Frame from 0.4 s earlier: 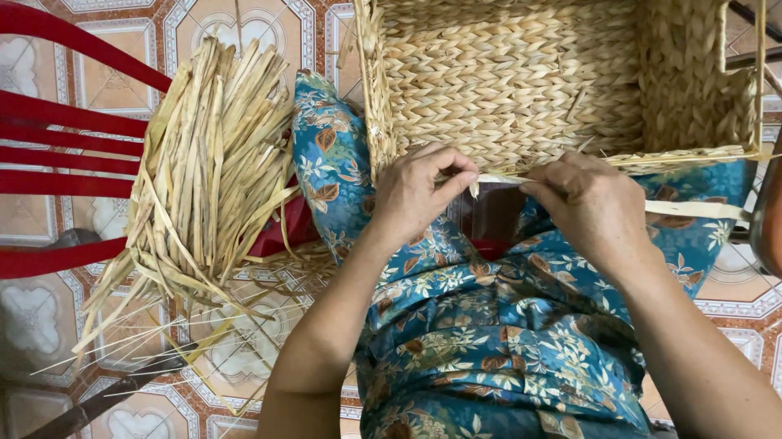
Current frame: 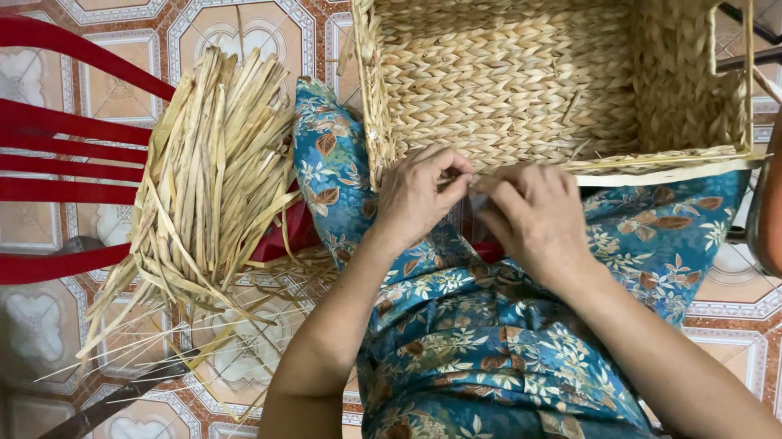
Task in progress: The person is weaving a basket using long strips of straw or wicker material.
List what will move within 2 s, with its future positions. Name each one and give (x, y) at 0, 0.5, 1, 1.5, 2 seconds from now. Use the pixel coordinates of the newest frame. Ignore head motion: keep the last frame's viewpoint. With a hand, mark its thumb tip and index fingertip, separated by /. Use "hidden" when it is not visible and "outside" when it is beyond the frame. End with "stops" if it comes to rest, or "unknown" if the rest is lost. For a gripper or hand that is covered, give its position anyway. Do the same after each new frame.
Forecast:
long flat straw strip: (611, 180) (638, 182) (560, 200) (483, 64) (504, 77)
right hand: (487, 211)/(490, 187) (521, 192)/(526, 166) (595, 214)/(562, 209) outside outside/(523, 12)

